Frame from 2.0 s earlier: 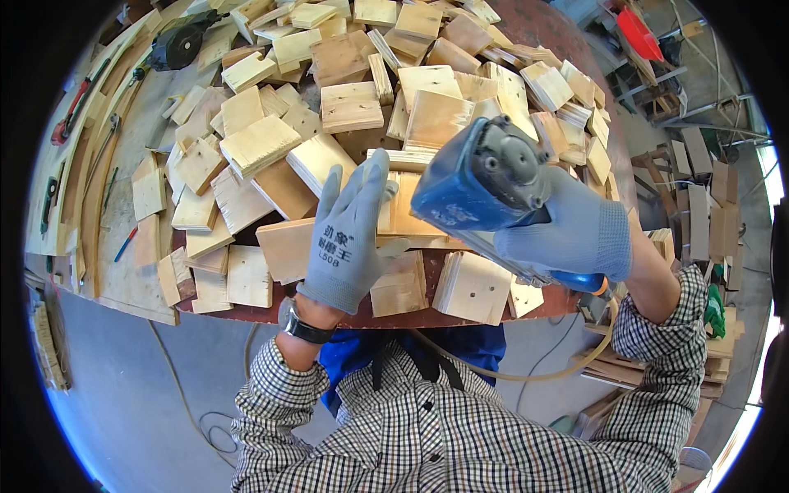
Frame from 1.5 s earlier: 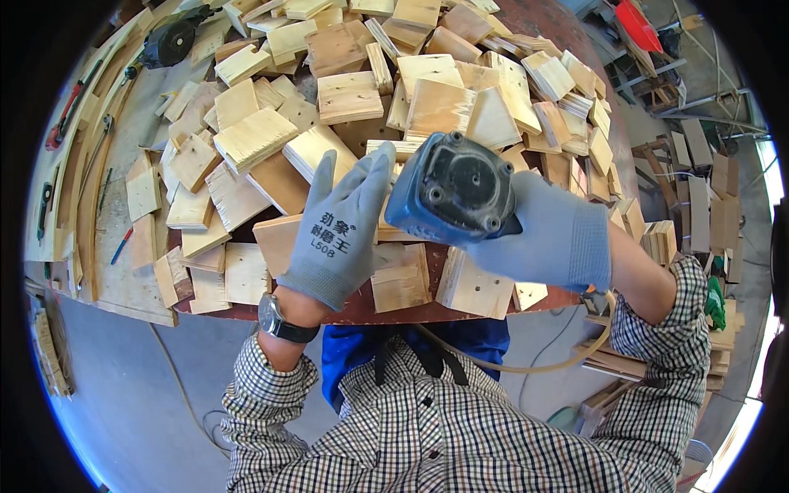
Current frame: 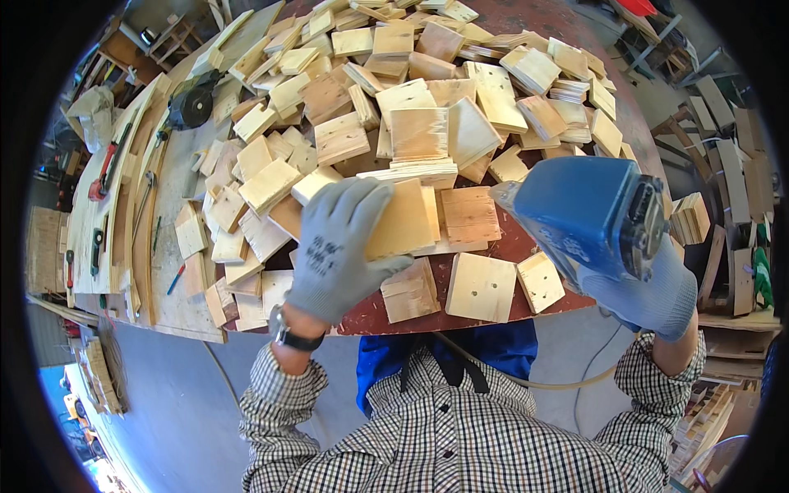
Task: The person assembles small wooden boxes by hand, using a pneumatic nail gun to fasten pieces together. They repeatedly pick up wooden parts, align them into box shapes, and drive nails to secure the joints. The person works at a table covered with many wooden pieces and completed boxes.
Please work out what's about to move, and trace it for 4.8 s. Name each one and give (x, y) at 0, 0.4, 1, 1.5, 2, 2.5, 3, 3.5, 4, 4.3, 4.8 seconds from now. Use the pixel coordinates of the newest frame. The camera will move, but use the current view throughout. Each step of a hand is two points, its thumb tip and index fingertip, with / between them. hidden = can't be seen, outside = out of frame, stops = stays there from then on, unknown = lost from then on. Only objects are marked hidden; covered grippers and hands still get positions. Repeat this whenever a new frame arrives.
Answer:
blue pneumatic nail gun: (582, 222) (581, 227) (565, 212) (521, 159) (516, 167) (524, 176) (483, 173) (487, 180) (480, 170) (470, 167) (468, 162)
tan-topped stacked plywood block: (392, 219) (404, 213) (401, 215) (398, 215) (400, 215) (399, 214) (404, 216) (407, 218) stops
left hand: (402, 260)/(384, 188) (413, 246)/(411, 193) (403, 243)/(397, 200) (403, 249)/(391, 203) (406, 253)/(390, 210) (412, 254)/(382, 210) (411, 259)/(389, 224) (408, 259)/(389, 224) (405, 257)/(381, 232) (404, 257)/(380, 234) (398, 255)/(381, 233)
right hand: (612, 284)/(609, 223) (587, 287)/(583, 241) (568, 262)/(571, 228) (526, 240)/(518, 201) (522, 249)/(522, 197) (530, 247)/(524, 195) (489, 231)/(482, 195) (490, 237)/(481, 195) (486, 234)/(487, 199) (478, 210)/(482, 211) (480, 203)/(494, 205)

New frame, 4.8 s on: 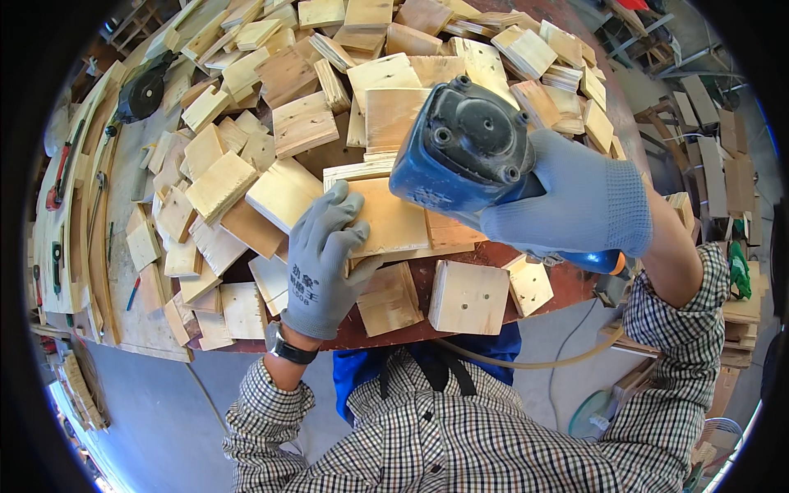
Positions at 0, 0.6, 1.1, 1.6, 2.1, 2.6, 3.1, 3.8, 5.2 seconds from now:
blue pneumatic nail gun: (469, 158) (471, 171) (481, 162) (465, 167) (423, 200) (406, 211) (562, 195) (512, 187) (522, 189)
tan-topped stacked plywood block: (388, 217) (387, 222) (390, 218) (386, 217) (370, 224) (380, 216) (389, 209) (344, 292) (384, 244)
left hand: (375, 255)/(357, 235) (375, 258)/(357, 244) (379, 260)/(364, 240) (376, 255)/(371, 203) (383, 257)/(354, 178) (378, 257)/(357, 185) (397, 244)/(399, 168) (388, 304)/(298, 240) (392, 267)/(370, 185)
right hand: (484, 210)/(493, 207) (488, 243)/(482, 207) (482, 243)/(470, 190) (470, 260)/(466, 214) (436, 262)/(438, 246) (436, 276)/(442, 257) (572, 244)/(586, 194) (499, 221)/(528, 179) (519, 225)/(541, 192)

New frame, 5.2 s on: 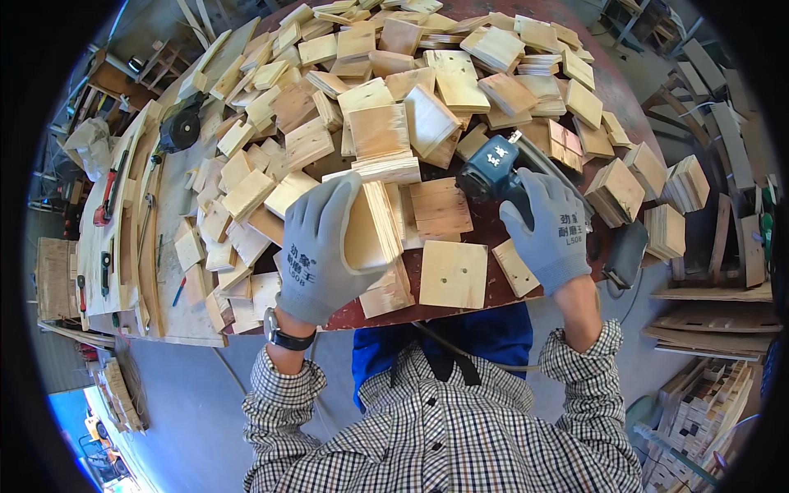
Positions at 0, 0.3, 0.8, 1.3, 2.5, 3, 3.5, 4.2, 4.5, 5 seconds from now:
tan-topped stacked plywood block: (367, 227) (322, 254) (381, 309) (389, 292) (367, 293) (367, 301) (375, 309) (439, 297) (440, 286) (433, 290)
pale plywood block with two dark holes: (452, 274) (452, 274) (458, 270) (468, 300) (604, 241) (595, 237) stops
left hand: (383, 250)/(344, 178) (358, 283)/(282, 218) (397, 327)/(363, 276) (392, 314)/(375, 259) (365, 320)/(344, 262) (382, 315)/(356, 271) (393, 328)/(359, 278) (452, 320)/(440, 264) (389, 317)/(355, 282) (386, 318)/(364, 285)
right hand: (508, 207)/(523, 172) (468, 270)/(480, 207) (458, 312)/(475, 228) (468, 343)/(488, 253) (587, 264)/(621, 219) (573, 251)/(606, 205) (406, 245)/(399, 208) (446, 309)/(467, 259) (469, 288)/(487, 250) (429, 249)/(469, 205)

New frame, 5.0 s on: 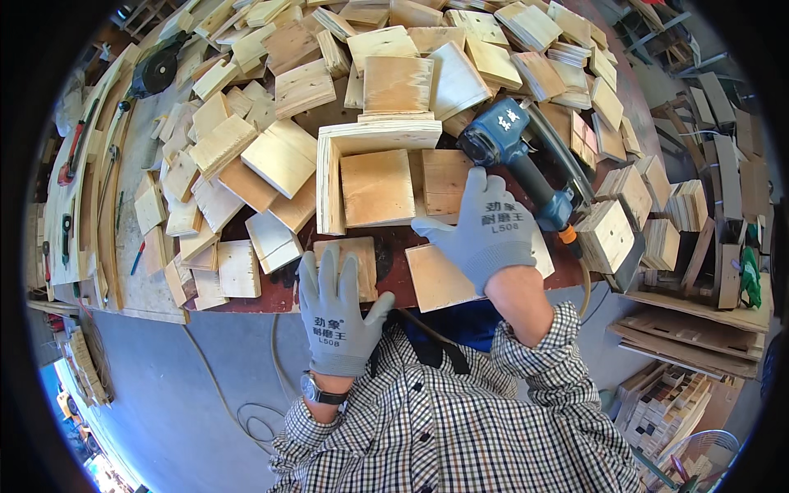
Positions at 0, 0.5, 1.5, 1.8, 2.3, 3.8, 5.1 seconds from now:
reddish-brown plywood square: (450, 181) (455, 191) (377, 181) (371, 182) (367, 180) (388, 185) (371, 181)
left hand: (371, 298)/(349, 259) (350, 313)/(331, 276) (349, 307)/(331, 270) (356, 304)/(328, 265) (347, 231)/(347, 164) (357, 228)/(318, 170) (357, 225)/(345, 188)
right hand: (427, 225)/(477, 183) (451, 237)/(481, 177) (384, 227)/(406, 154) (392, 227)/(408, 158) (401, 231)/(418, 206) (423, 222)/(407, 174) (391, 225)/(402, 162)

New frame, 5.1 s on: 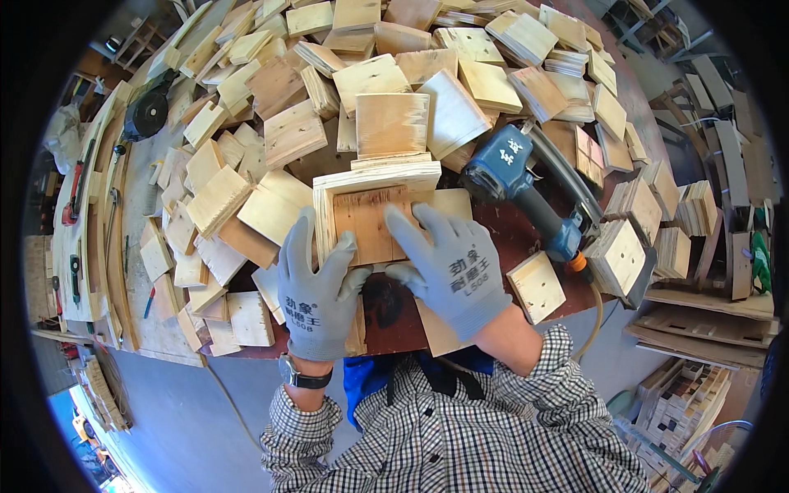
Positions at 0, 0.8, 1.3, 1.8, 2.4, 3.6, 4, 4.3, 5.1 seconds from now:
reddish-brown plywood square: (372, 226) (468, 231) (461, 241) (461, 241) (461, 241) hidden hidden hidden hidden
whitish plywood square: (452, 113) (452, 113) (452, 113) (451, 162) (375, 242) (460, 235) (464, 228) (444, 240) (439, 218)
smooth orange-brown plywood square: (248, 242) (248, 242) (248, 242) (248, 242) (248, 242) (258, 236) (228, 256) (244, 273) (384, 231)
left hand: (362, 270)/(347, 237) (369, 266)/(338, 218) (372, 295)/(347, 255) (358, 299)/(321, 261) (368, 282)/(332, 236) (276, 258)/(272, 265) (228, 276)/(236, 289) (241, 305)/(253, 318) (379, 320)/(364, 286)
right hand: (397, 268)/(401, 206) (483, 268)/(497, 232) (477, 132)/(495, 99) (494, 171)/(505, 137) (419, 214)/(419, 187) (475, 272)/(493, 216) (473, 266)/(504, 211) (447, 283)/(474, 213) (401, 273)/(440, 241)

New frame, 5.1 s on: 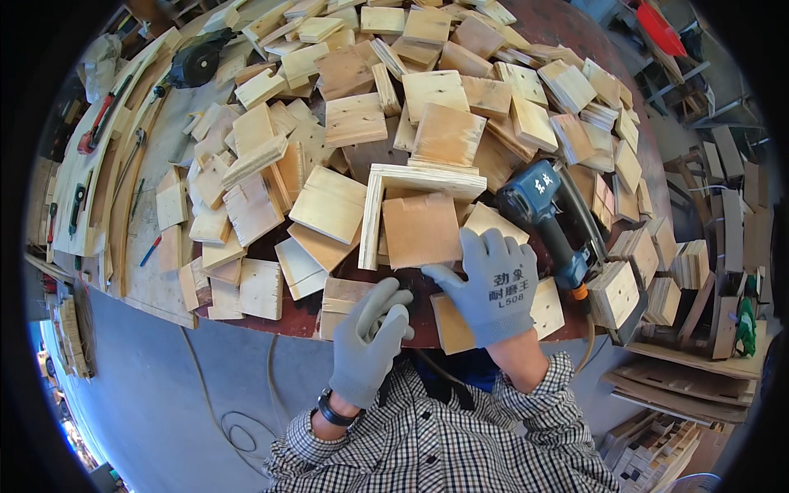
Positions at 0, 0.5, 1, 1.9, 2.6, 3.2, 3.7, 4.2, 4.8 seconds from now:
left hand: (399, 311)/(388, 278) (370, 276)/(361, 230) (389, 259)/(395, 215) (304, 292)/(293, 237) (333, 272)/(278, 225) (301, 292)/(256, 246) (306, 292)/(260, 246) (313, 290)/(264, 243) (323, 290)/(270, 244)
right hand: (426, 272)/(468, 250) (438, 275)/(463, 220) (432, 267)/(448, 218) (439, 271)/(431, 225) (424, 265)/(426, 202) (426, 279)/(452, 201) (420, 265)/(429, 212) (423, 263)/(436, 210) (429, 263)/(438, 209)

